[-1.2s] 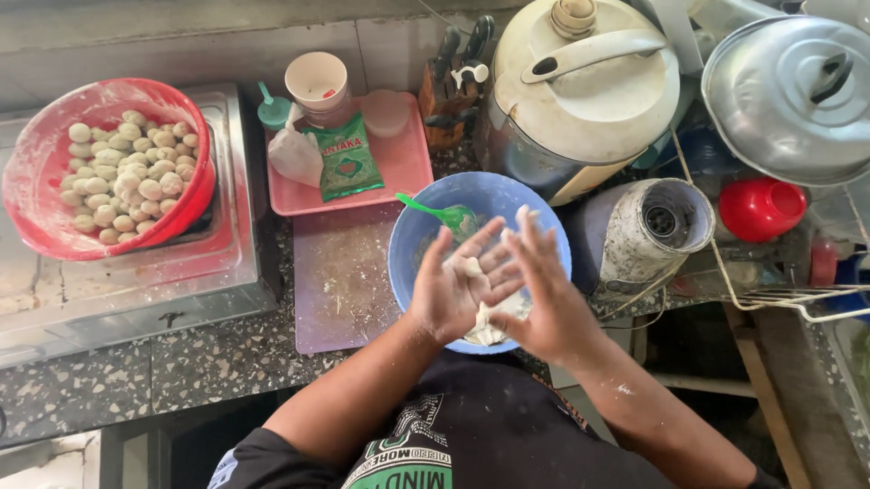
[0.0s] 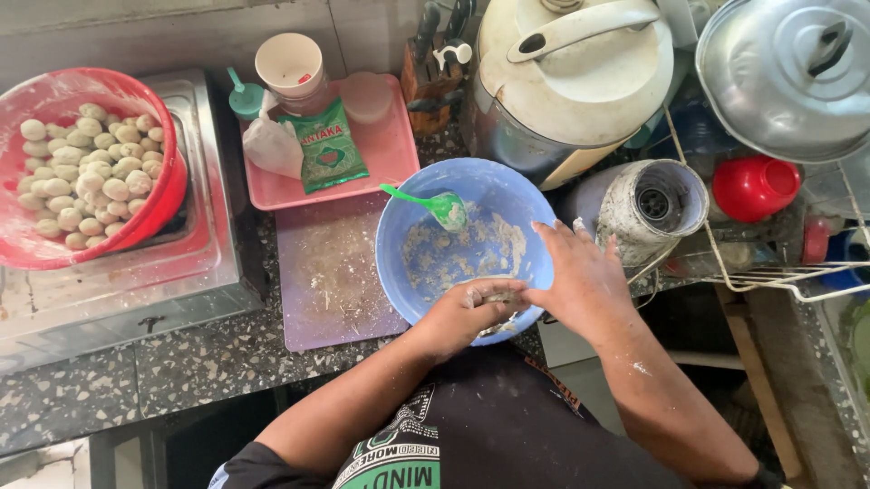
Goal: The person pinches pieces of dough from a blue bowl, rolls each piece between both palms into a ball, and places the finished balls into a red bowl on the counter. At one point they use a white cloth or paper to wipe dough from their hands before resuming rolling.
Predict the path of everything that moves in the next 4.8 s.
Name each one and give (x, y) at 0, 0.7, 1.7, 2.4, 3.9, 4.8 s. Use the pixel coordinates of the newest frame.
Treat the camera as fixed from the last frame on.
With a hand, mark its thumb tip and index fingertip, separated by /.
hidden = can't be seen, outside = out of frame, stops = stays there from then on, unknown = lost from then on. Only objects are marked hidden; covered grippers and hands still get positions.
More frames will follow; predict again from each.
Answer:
small dough ball: (495, 295) hidden (475, 263) hidden hidden hidden
left hand: (514, 308)/(526, 290) (395, 225)/(462, 205) (401, 226)/(493, 217) (219, 247)/(220, 224) (594, 183)/(613, 163) (381, 313)/(386, 299)
right hand: (523, 297)/(539, 222) (453, 370)/(449, 283) (462, 319)/(484, 229) (470, 312)/(459, 272) (673, 217)/(661, 207) (537, 296)/(519, 275)

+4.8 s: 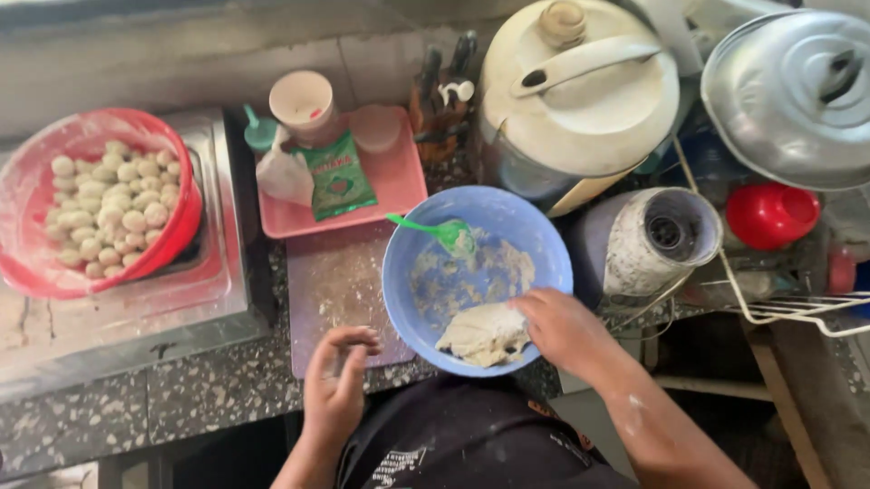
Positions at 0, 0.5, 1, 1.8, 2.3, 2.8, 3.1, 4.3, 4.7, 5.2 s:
large lump of white dough: (485, 334) (483, 326) (459, 318) (465, 292) (472, 291) (424, 345) stops
small piece of white dough: hidden hidden hidden hidden hidden (496, 294) (485, 298) (482, 282) hidden hidden
left hand: (364, 346)/(369, 331) (338, 365)/(344, 355) (357, 360)/(360, 350) (472, 318)/(470, 274) (467, 315)/(470, 294) (477, 303)/(494, 275) (475, 310)/(483, 285) (430, 291)/(466, 267) (414, 264)/(480, 249) (442, 273)/(515, 252)
right hand: (529, 325)/(510, 302) (522, 324)/(488, 291) (497, 305)/(475, 281) (492, 303)/(480, 279) (518, 289)/(508, 271) (487, 302)/(510, 221) (479, 308)/(481, 264) (499, 288)/(486, 273) (451, 330)/(435, 291) (478, 351)/(471, 286)

